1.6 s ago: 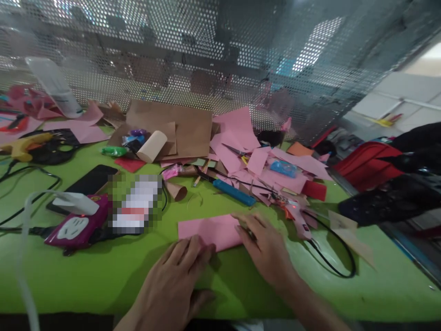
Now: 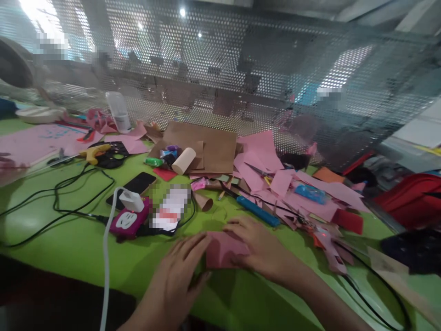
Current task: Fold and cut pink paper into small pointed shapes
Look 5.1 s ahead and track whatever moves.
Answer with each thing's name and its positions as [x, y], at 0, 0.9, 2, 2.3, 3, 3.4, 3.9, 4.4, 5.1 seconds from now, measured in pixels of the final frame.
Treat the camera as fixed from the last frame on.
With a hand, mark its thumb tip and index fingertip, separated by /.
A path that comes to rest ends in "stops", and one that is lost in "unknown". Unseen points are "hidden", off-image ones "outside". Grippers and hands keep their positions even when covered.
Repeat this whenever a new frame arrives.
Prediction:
pink paper sheet: [226, 249] [228, 254] [239, 263] [243, 250] [241, 261] [240, 254] stops
left hand: [199, 267]/[213, 239] [210, 281]/[219, 250] [205, 266]/[221, 229] [210, 257]/[232, 240] [221, 279]/[234, 282] [213, 253]/[215, 231] [214, 257]/[219, 248] [215, 254]/[220, 247] [214, 252]/[220, 245]
right hand: [230, 253]/[221, 230] [209, 230]/[203, 224] [238, 256]/[225, 238] [257, 248]/[255, 264] [276, 286]/[266, 281] [263, 256]/[258, 235] [261, 259]/[251, 258] [261, 259]/[252, 257] [265, 258]/[255, 255]

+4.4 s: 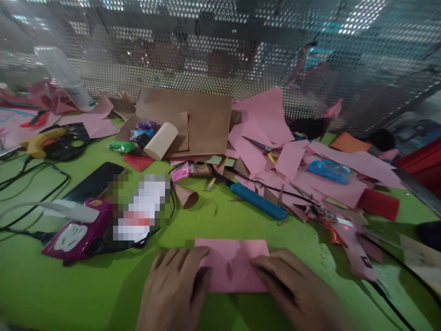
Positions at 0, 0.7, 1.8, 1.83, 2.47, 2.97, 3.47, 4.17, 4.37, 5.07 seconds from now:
pink paper sheet: [232, 266] [232, 264] [232, 264] [232, 264] [232, 266] [235, 270] [237, 275] [240, 275] [241, 277] [244, 207]
left hand: [200, 265]/[207, 254] [199, 262]/[207, 250] [199, 297]/[222, 272] [203, 301]/[222, 273] [212, 319]/[233, 284] [213, 328]/[235, 294] unknown
right hand: [261, 270]/[249, 266] [267, 271]/[253, 262] [266, 273]/[256, 261] [266, 273]/[256, 261] [271, 291]/[254, 268] outside/[253, 309] outside/[273, 311] [266, 280]/[259, 247] [283, 272]/[281, 275] [294, 230]/[305, 192]

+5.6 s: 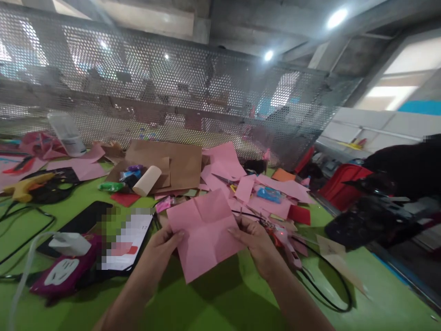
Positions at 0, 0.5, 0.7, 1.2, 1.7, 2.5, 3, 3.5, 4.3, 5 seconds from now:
pink paper sheet: [205, 232] [215, 232] [214, 232] [210, 252] [220, 255] [217, 250] [216, 250] [219, 236] [234, 220] [217, 217]
left hand: [189, 229]/[191, 226] [196, 238]/[192, 229] [194, 234]/[192, 228] [178, 231]/[180, 228] [211, 229]/[214, 228] [211, 231]/[210, 243] [209, 231]/[208, 243] [204, 225]/[203, 236] [194, 212]/[192, 224] [198, 219]/[200, 226]
right hand: [227, 227]/[225, 222] [238, 225]/[237, 217] [236, 226]/[236, 215] [236, 230]/[234, 225] [242, 228]/[237, 231] [218, 229]/[220, 226] [230, 219]/[229, 219] [228, 219]/[228, 220] [241, 210]/[240, 205] [235, 212]/[240, 201]

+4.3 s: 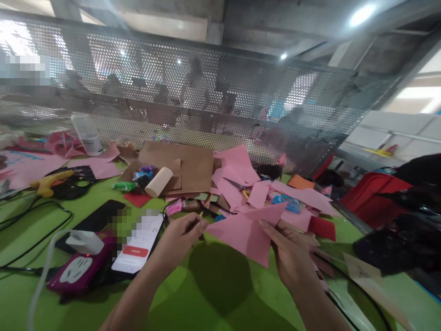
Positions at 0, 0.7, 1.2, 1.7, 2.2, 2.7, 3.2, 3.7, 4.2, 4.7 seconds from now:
pink paper sheet: [249, 232] [231, 226] [233, 224] [235, 233] [241, 236] [246, 231] [251, 227] [253, 229] [250, 228] [231, 226]
left hand: [207, 220]/[204, 232] [211, 227]/[213, 235] [206, 228]/[210, 232] [208, 229]/[212, 230] [220, 234]/[227, 226] [225, 238]/[230, 219] [221, 240]/[230, 226] [226, 240]/[232, 224] [226, 249]/[232, 219] [209, 233]/[218, 222]
right hand: [259, 221]/[257, 215] [252, 223]/[257, 211] [247, 226]/[252, 230] [236, 238]/[232, 231] [233, 236]/[228, 242] [227, 241]/[228, 237] [228, 239]/[223, 243] [228, 237]/[224, 243] [228, 240]/[223, 239] [252, 235]/[255, 231]

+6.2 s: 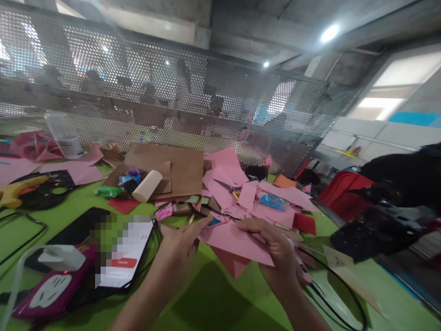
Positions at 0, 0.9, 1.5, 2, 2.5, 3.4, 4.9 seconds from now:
pink paper sheet: [234, 245] [233, 252] [209, 210] [231, 223] [233, 223] [213, 218] [202, 245]
left hand: [191, 241]/[211, 217] [193, 243]/[220, 220] [192, 217]/[195, 215] [197, 241]/[217, 213] [196, 245]/[216, 213] [193, 221]/[197, 210] [198, 216]/[199, 217]
right hand: [245, 235]/[239, 227] [229, 236]/[226, 233] [240, 219]/[236, 223] [217, 217]/[216, 211] [229, 218]/[218, 218] [211, 245]/[212, 241] [211, 230]/[213, 231]

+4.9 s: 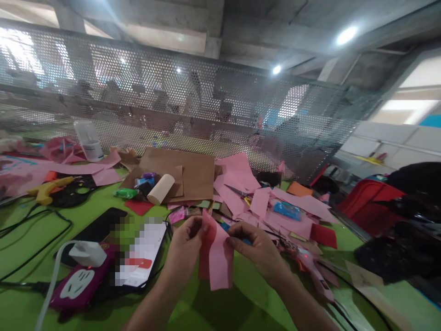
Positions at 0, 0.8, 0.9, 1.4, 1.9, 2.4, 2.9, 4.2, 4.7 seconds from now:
pink paper sheet: [216, 252] [230, 239] [230, 240] [233, 241] [234, 253] [228, 252] [232, 265] [236, 270] [230, 246]
left hand: [212, 222]/[212, 223] [214, 229]/[208, 222] [215, 228]/[213, 222] [214, 237]/[217, 221] [225, 237]/[227, 232] [220, 245]/[228, 232] [224, 250]/[232, 248] [232, 252]/[237, 260] [220, 229]/[229, 223]
right hand: [225, 237]/[227, 238] [236, 233]/[233, 218] [243, 226]/[233, 219] [242, 228]/[236, 218] [240, 234]/[236, 231] [231, 237]/[235, 238] [221, 245]/[220, 239] [221, 245]/[226, 244] [241, 234]/[240, 231]

